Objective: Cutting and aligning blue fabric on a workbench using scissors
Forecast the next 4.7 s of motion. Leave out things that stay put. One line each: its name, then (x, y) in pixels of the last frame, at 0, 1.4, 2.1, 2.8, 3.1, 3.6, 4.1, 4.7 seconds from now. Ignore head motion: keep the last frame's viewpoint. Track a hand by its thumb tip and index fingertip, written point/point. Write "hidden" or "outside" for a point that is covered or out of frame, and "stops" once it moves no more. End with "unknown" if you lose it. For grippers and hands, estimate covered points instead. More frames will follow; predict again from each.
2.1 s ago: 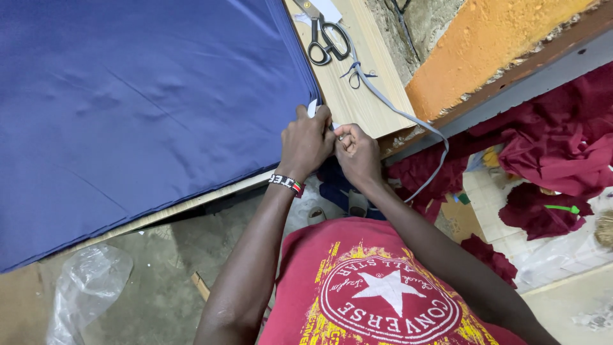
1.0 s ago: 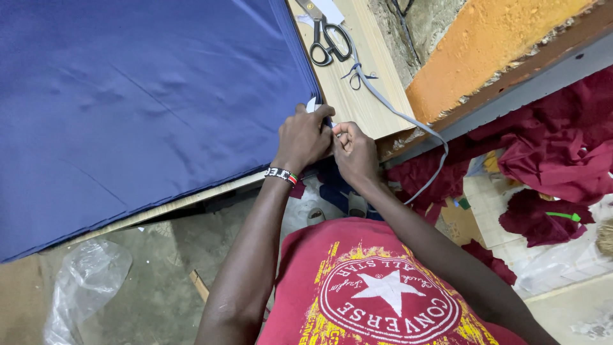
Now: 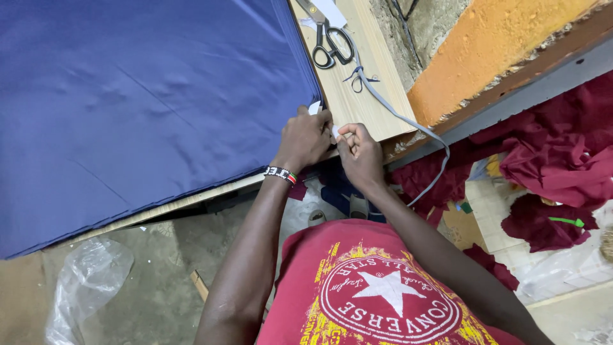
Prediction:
left hand: (327, 129)/(331, 126) (326, 129)/(326, 126) (324, 131)/(328, 123) (329, 125)/(325, 128) (326, 127)/(326, 127) (324, 126)/(331, 113) (328, 125)/(329, 127) (325, 127)/(330, 121)

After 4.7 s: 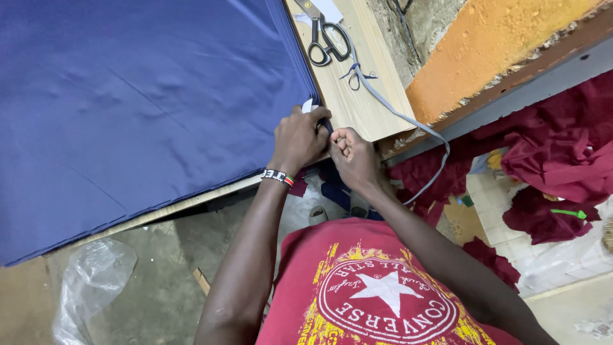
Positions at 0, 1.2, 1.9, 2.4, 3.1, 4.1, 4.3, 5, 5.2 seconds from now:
left hand: (323, 128)/(328, 121) (321, 128)/(327, 116) (322, 127)/(330, 123) (329, 104)/(322, 132) (328, 100)/(325, 133) (322, 128)/(328, 131) stops

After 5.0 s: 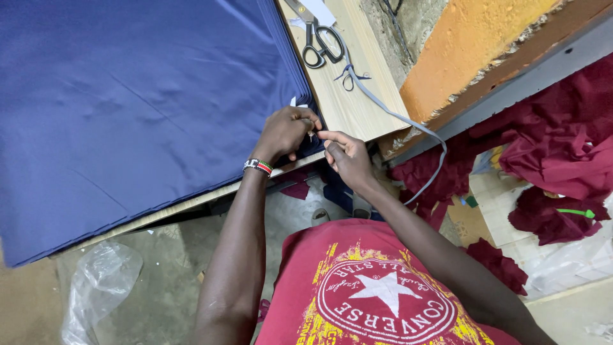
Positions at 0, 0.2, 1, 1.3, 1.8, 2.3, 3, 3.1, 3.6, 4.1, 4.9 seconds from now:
left hand: (309, 125)/(318, 127) (312, 125)/(321, 127) (311, 125)/(321, 125) (310, 125)/(322, 105) (318, 126)/(301, 71) (315, 128)/(291, 77) (314, 125)/(290, 81) stops
right hand: (326, 144)/(318, 135) (327, 143)/(318, 135) (330, 141)/(319, 133) (325, 137)/(318, 131) (314, 118)/(313, 136) (315, 115)/(315, 132) (317, 115)/(318, 131) (317, 117)/(318, 131) (315, 119)/(314, 131) stops

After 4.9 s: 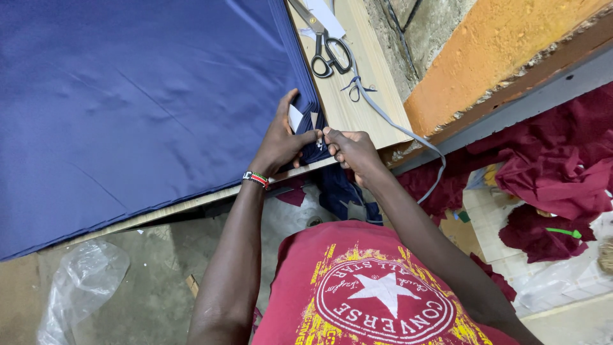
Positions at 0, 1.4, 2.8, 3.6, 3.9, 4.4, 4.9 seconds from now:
small white paper slip: (295, 117) hidden (330, 120) stops
left hand: (321, 134)/(298, 92) (299, 102)/(305, 102) (317, 130)/(316, 122) (261, 142)/(267, 132) (203, 115)/(174, 95) (190, 137)/(152, 114) (68, 164)/(24, 161)
right hand: (325, 131)/(321, 143) (327, 133)/(323, 144) (341, 104)/(337, 100) (265, 116)/(273, 82) (268, 124)/(277, 87) (266, 128)/(274, 92) (261, 130)/(269, 94)

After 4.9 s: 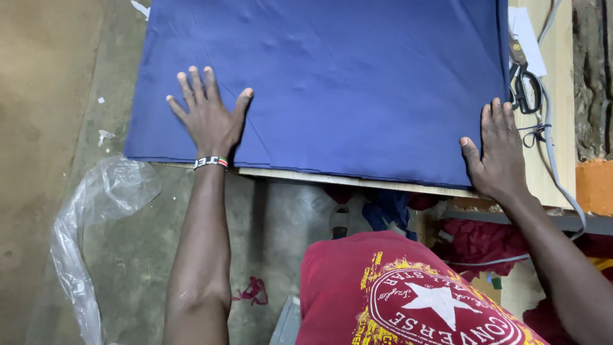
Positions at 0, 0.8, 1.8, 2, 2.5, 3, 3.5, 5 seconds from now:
stack of blue fabric: (321, 81) (321, 81) (321, 81) (321, 81) (321, 81) (327, 66) (327, 64) (321, 67)
small white paper slip: (532, 157) (532, 157) (532, 157) (537, 158) (528, 155) (535, 136) (544, 134) (544, 134)
left hand: (249, 91)/(206, 68) (328, 93)/(301, 58) (491, 149)/(493, 133) (535, 149)/(528, 146) (530, 149)/(517, 149) (538, 160)/(516, 154) (534, 159)/(509, 151) (520, 161)/(505, 134)
right hand: (466, 139)/(487, 106) (461, 140)/(483, 106) (549, 169)/(552, 158) (539, 164)/(546, 153) (529, 146)/(530, 146) (534, 130)/(530, 130) (539, 164)/(529, 161) (522, 173)/(517, 173)

